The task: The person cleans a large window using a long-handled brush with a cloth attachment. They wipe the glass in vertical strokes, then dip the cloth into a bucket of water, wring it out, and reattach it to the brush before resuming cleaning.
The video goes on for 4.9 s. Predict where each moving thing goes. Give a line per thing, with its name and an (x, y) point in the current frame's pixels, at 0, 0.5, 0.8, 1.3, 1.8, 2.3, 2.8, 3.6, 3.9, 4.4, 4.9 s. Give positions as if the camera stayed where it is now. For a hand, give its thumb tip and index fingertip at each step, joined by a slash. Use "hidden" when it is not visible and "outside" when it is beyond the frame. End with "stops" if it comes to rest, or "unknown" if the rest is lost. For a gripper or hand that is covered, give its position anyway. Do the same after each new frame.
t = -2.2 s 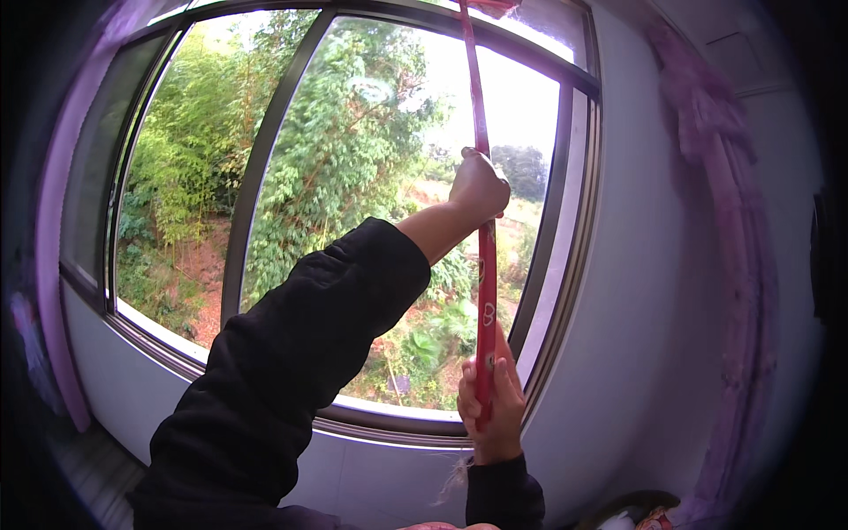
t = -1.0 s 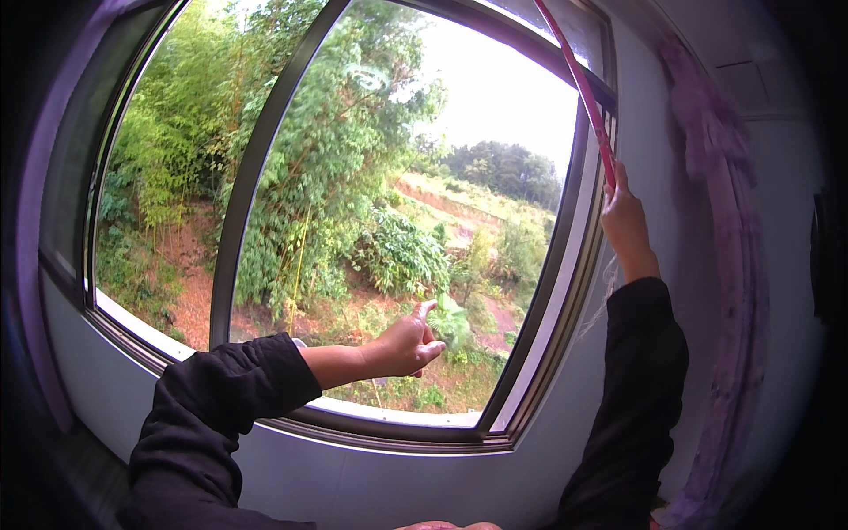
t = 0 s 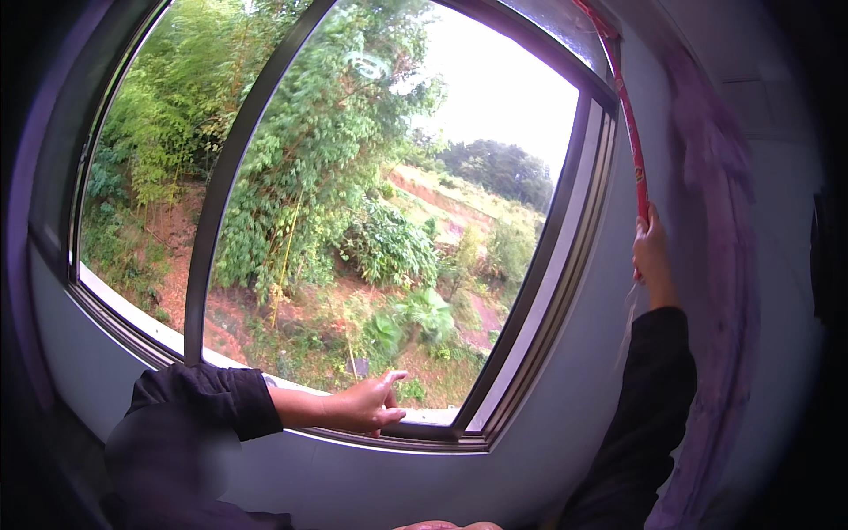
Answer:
red long-handled brush with grey cloth: (632, 132) (605, 133) (587, 171) (550, 134) (558, 127) (574, 138) (515, 145) (501, 145) (502, 129) (543, 76) (549, 61)
left hand: (405, 415)/(403, 376) (392, 421)/(393, 387) (386, 424)/(385, 392) (349, 418)/(347, 393) (368, 420)/(366, 392) (410, 433)/(409, 405) (406, 433)/(406, 406) (389, 432)/(387, 410) (391, 436)/(388, 413) (366, 437)/(361, 416) (333, 465)/(333, 449)
right hand: (641, 219)/(650, 206) (606, 265)/(626, 233) (575, 365)/(609, 316) (549, 338)/(581, 287) (584, 360)/(615, 294) (597, 391)/(637, 319) (509, 386)/(551, 331) (489, 385)/(531, 330) (494, 357)/(529, 306) (559, 225)/(582, 178) (572, 159)/(582, 135)

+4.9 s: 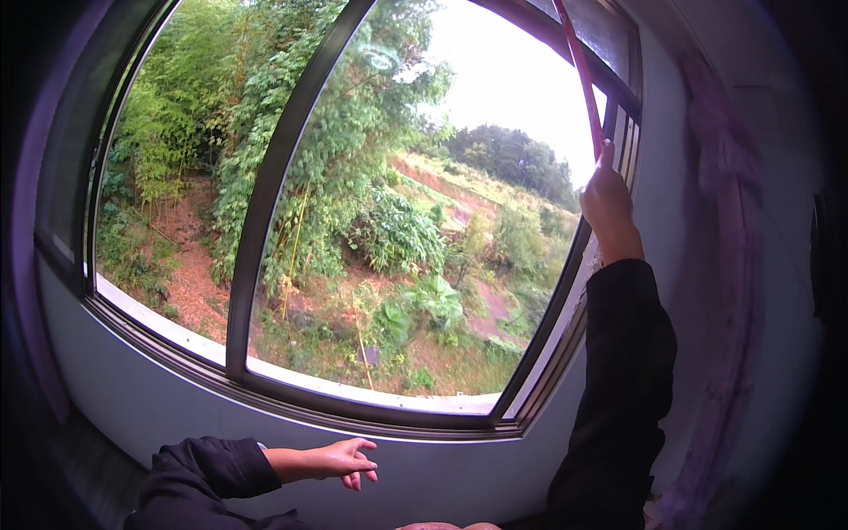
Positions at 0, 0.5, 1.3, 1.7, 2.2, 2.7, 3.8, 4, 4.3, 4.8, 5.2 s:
red long-handled brush with grey cloth: (584, 79) (645, 161) (653, 244) (634, 249) (619, 230) (603, 221) (616, 236) (630, 243) (643, 235) (640, 219) (613, 244)
left hand: (378, 465)/(374, 448) (402, 482)/(399, 468) (472, 502)/(467, 487) (469, 498)/(464, 484) (464, 480)/(458, 465) (450, 475)/(445, 461) (456, 479)/(453, 468) (457, 482)/(455, 471) (454, 486)/(451, 475) (444, 487)/(438, 476) (450, 456)/(449, 443)
right hand: (603, 178)/(612, 153) (653, 283)/(663, 274) (616, 414)/(625, 401) (580, 429)/(586, 423) (556, 441)/(554, 437) (576, 423)/(552, 420) (585, 423)/(555, 410) (596, 417)/(568, 406) (609, 393)/(587, 379) (600, 370)/(585, 347) (528, 455)/(504, 440)

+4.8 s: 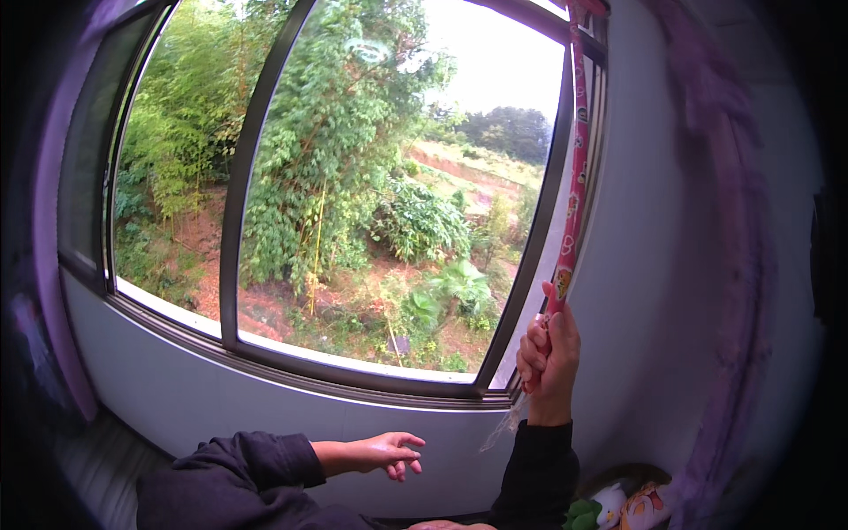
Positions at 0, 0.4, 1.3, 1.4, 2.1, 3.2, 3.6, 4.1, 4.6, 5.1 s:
red long-handled brush with grey cloth: (580, 132) (561, 169) (431, 254) (425, 252) (362, 180) (326, 219) (303, 188) (285, 176) (328, 220) (378, 187)
left hand: (418, 453)/(420, 444) (420, 417)/(425, 406) (425, 383)/(432, 396) (419, 382)/(422, 396) (357, 211)/(360, 239) (293, 311)/(299, 339) (289, 225)/(296, 260) (275, 208)/(280, 241) (286, 282)/(294, 309) (387, 197)/(390, 229)
right hand: (561, 310)/(545, 287) (487, 413)/(466, 397) (403, 519)/(395, 519) (395, 514)/(388, 516) (322, 418)/(321, 420) (288, 491)/(281, 502) (243, 443)/(233, 458) (224, 417)/(218, 433) (270, 480)/(265, 492) (354, 442)/(340, 432)

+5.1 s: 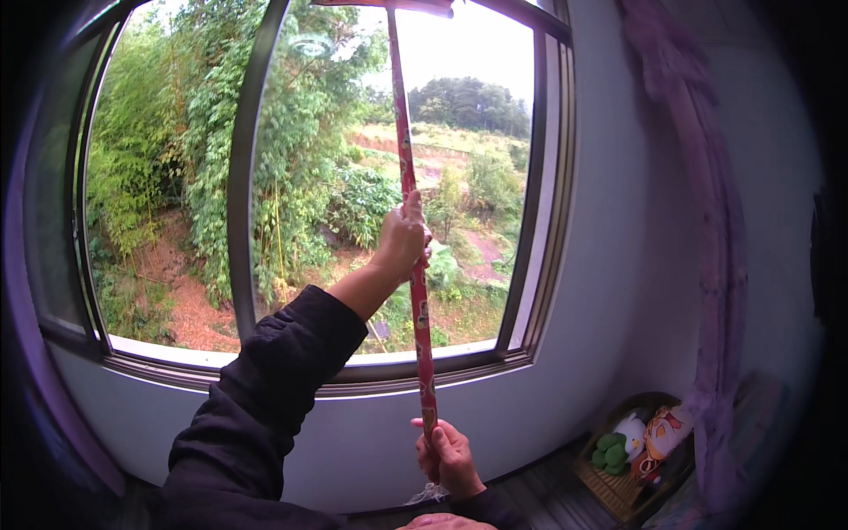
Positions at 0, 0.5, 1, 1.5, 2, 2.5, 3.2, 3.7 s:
red long-handled brush with grey cloth: (409, 183) (497, 191) (511, 210) (496, 274) (502, 328) (484, 339) (487, 315) (498, 278)
left hand: (416, 191)/(421, 221) (499, 198)/(497, 221) (518, 244)/(512, 266) (502, 343)/(499, 359) (518, 391)/(519, 402) (514, 415)/(513, 426) (509, 345)/(509, 359) (513, 296)/(512, 313)
right hand: (438, 427)/(416, 423) (525, 397)/(508, 385) (517, 426)/(494, 418) (494, 486)/(465, 479) outside/(472, 528) outside/(477, 529) outside (491, 509)/(486, 507)

